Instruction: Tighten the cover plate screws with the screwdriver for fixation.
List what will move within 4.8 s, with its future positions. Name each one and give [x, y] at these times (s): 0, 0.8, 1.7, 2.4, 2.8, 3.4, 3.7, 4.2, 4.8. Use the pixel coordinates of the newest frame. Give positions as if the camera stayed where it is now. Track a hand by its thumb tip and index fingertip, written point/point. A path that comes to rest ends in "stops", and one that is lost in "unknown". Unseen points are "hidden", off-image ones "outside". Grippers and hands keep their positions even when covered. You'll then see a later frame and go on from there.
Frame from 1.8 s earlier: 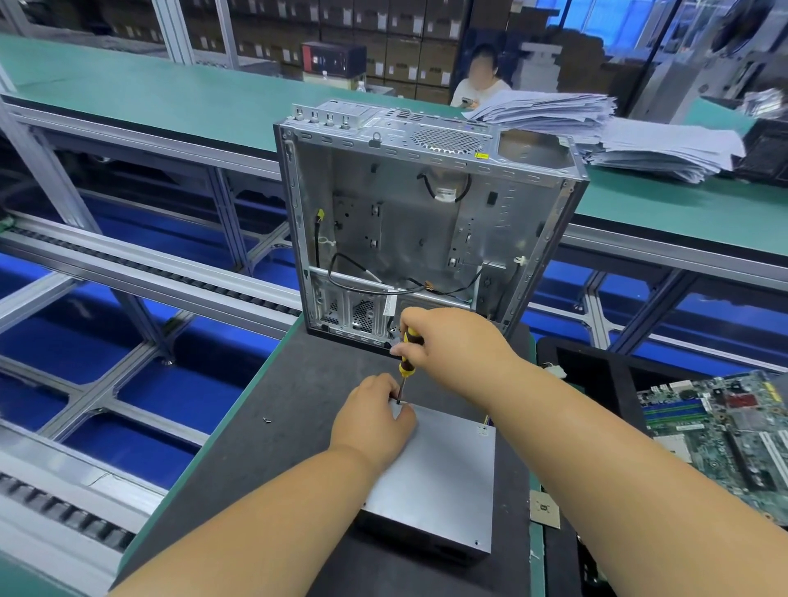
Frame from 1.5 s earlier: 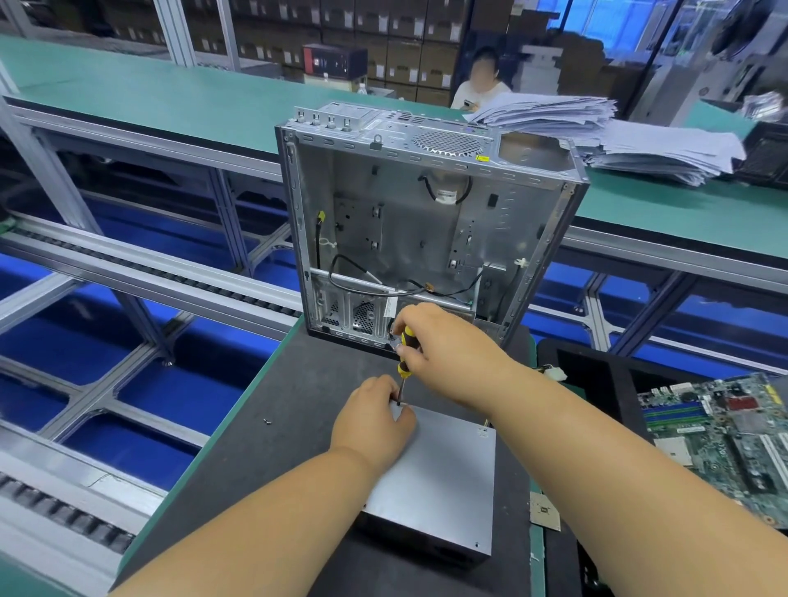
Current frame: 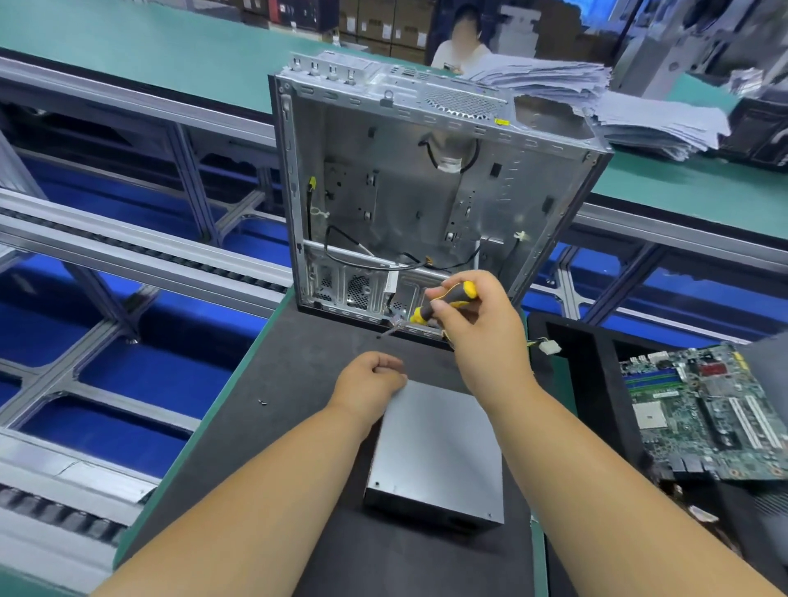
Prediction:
yellow and black screwdriver: [430, 309] [345, 334] [323, 314] [444, 352] [571, 349] [546, 359] [541, 362] [523, 358] [525, 360]
small black screw: [265, 402] hidden [265, 336] [376, 373] [492, 369] [498, 393] [501, 402] hidden hidden
left hand: [403, 375]/[402, 366] [263, 404]/[265, 398] [269, 339]/[273, 338] [370, 377]/[375, 376] [482, 375]/[489, 361] [502, 414]/[494, 397] [503, 415]/[492, 400] [498, 407]/[491, 400] [496, 402]/[492, 402]
right hand: [438, 304]/[442, 290] [354, 321]/[365, 315] [338, 303]/[347, 291] [458, 348]/[462, 323] [584, 335]/[600, 332] [540, 344]/[550, 326] [535, 346]/[544, 328] [512, 353]/[518, 340] [518, 333]/[517, 326]

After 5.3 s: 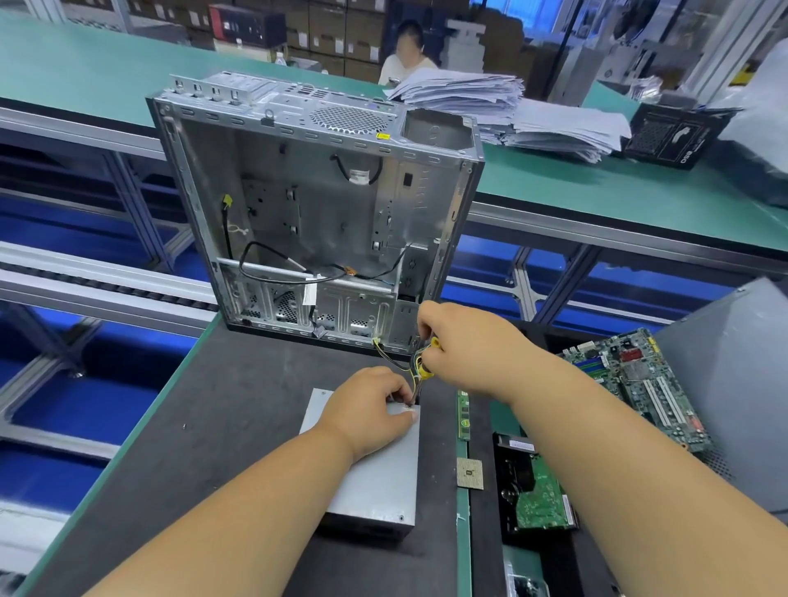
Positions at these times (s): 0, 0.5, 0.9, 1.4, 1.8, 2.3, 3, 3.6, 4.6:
right hand: [428, 343]/[430, 339] [413, 327]/[443, 345] [409, 333]/[426, 335] [411, 327]/[430, 341] [402, 327]/[423, 339] [415, 332]/[422, 321] [412, 330]/[447, 333] [415, 330]/[446, 333] [416, 344]/[438, 342]

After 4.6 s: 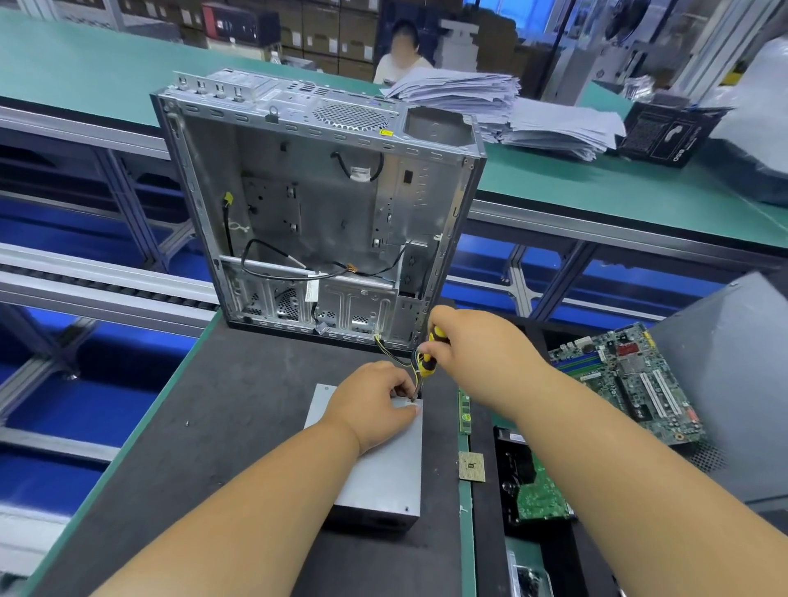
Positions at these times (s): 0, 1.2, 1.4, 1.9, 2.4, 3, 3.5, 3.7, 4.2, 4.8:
yellow and black screwdriver: [427, 362] [430, 360] [434, 359] [421, 358] [471, 348] [482, 343] [330, 334] [252, 332] [240, 337] [247, 342]
left hand: [416, 407]/[413, 398] [418, 406]/[412, 400] [419, 405]/[413, 400] [407, 404]/[413, 392] [410, 396]/[416, 400] [411, 396]/[417, 401] [217, 409]/[223, 398] [164, 437]/[171, 417] [185, 419]/[188, 421] [226, 387]/[225, 386]
right hand: [419, 339]/[442, 336] [430, 348]/[417, 328] [424, 346]/[444, 338] [408, 356]/[424, 347] [466, 335]/[488, 340] [480, 336]/[499, 343] [330, 325]/[344, 327] [256, 324]/[262, 322] [245, 331]/[249, 330] [248, 328]/[260, 333]

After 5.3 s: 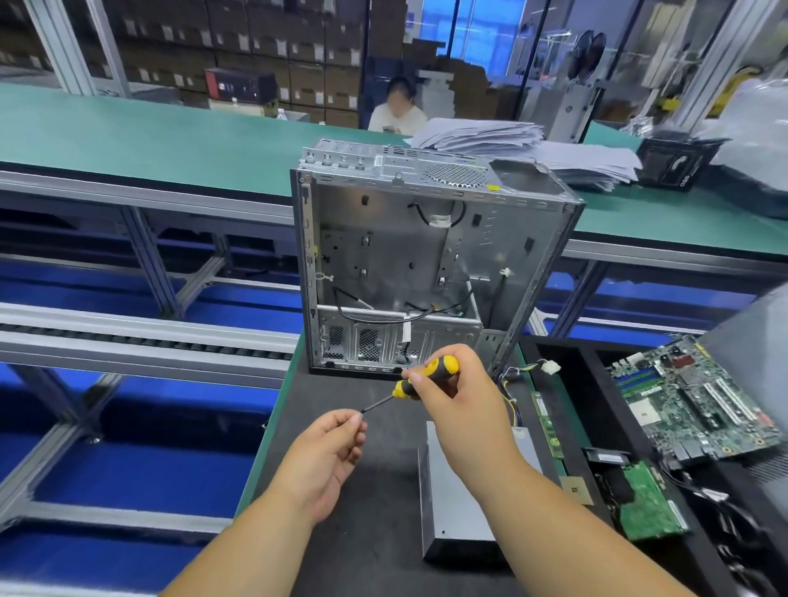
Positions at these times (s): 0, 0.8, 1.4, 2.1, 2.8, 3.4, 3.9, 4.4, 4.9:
yellow and black screwdriver: [414, 384] [424, 378] [521, 410] [653, 506] [619, 501] [600, 500] [603, 505] stops
small black screw: [362, 412] [366, 406] [439, 429] [556, 525] [578, 548] [575, 550] [573, 549] [569, 547] [566, 546]
left hand: [358, 420]/[361, 417] [362, 411]/[363, 408] [435, 435]/[438, 432] [547, 562]/[555, 525] [557, 549]/[560, 540] stops
right hand: [413, 372]/[425, 374] [432, 365]/[441, 368] [533, 406]/[538, 386] [638, 489]/[657, 471] [614, 491]/[607, 464] [589, 470]/[594, 457] [577, 464]/[602, 465] [591, 451]/[597, 451] [607, 463]/[612, 464]

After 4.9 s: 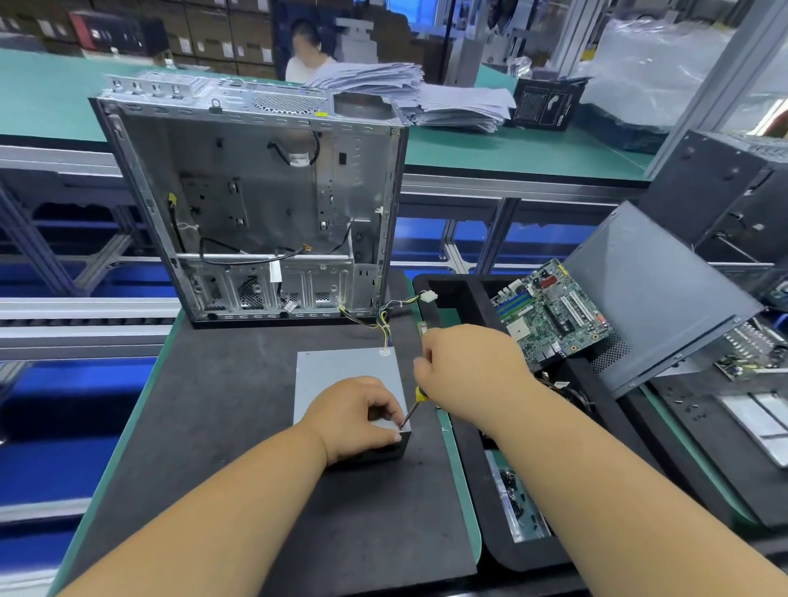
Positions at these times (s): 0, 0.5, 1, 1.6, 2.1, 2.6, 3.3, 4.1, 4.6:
right hand: [420, 352]/[431, 354] [408, 337]/[431, 348] [407, 344]/[424, 354] [398, 361]/[389, 328] [395, 353]/[406, 342] [403, 358]/[400, 346] [395, 353]/[408, 346] [402, 355]/[410, 355] [405, 359]/[403, 337]

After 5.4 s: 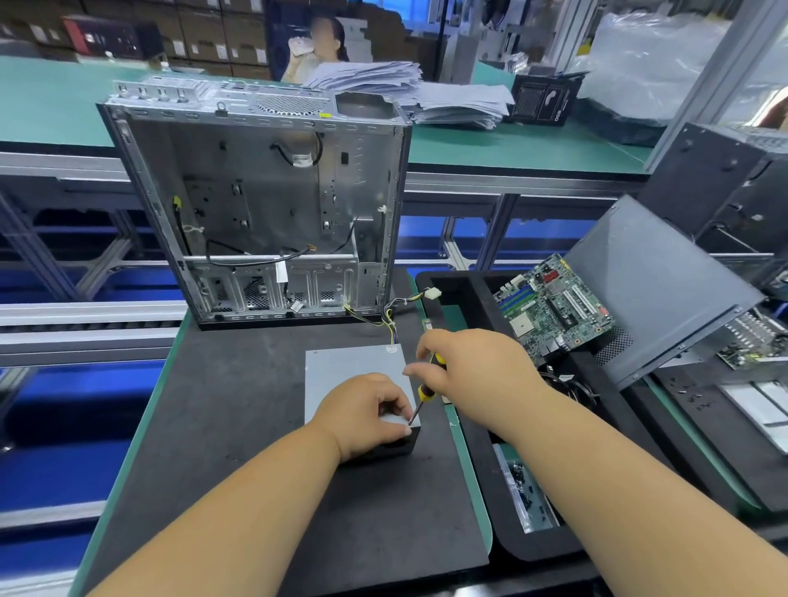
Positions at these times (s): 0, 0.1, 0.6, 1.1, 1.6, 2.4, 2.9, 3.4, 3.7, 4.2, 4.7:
yellow and black screwdriver: [427, 388] [426, 387] [425, 382] [420, 383] [417, 377] [420, 384] [430, 383] [530, 333] [560, 372] [565, 443] [541, 453]
left hand: [409, 431]/[410, 421] [408, 431]/[409, 422] [408, 431]/[409, 421] [409, 432]/[408, 421] [410, 431]/[406, 420] [401, 424]/[408, 406] [401, 421]/[415, 406] [422, 403]/[428, 396] [472, 401]/[478, 398] [500, 439]/[505, 431] [483, 447]/[491, 437]
right hand: [405, 362]/[420, 352] [408, 357]/[423, 352] [419, 362]/[415, 352] [408, 365]/[417, 351] [415, 361]/[403, 340] [413, 382]/[412, 367] [423, 382]/[434, 369] [534, 327]/[542, 324] [565, 363]/[577, 365] [560, 435]/[572, 431] [535, 447]/[539, 439]

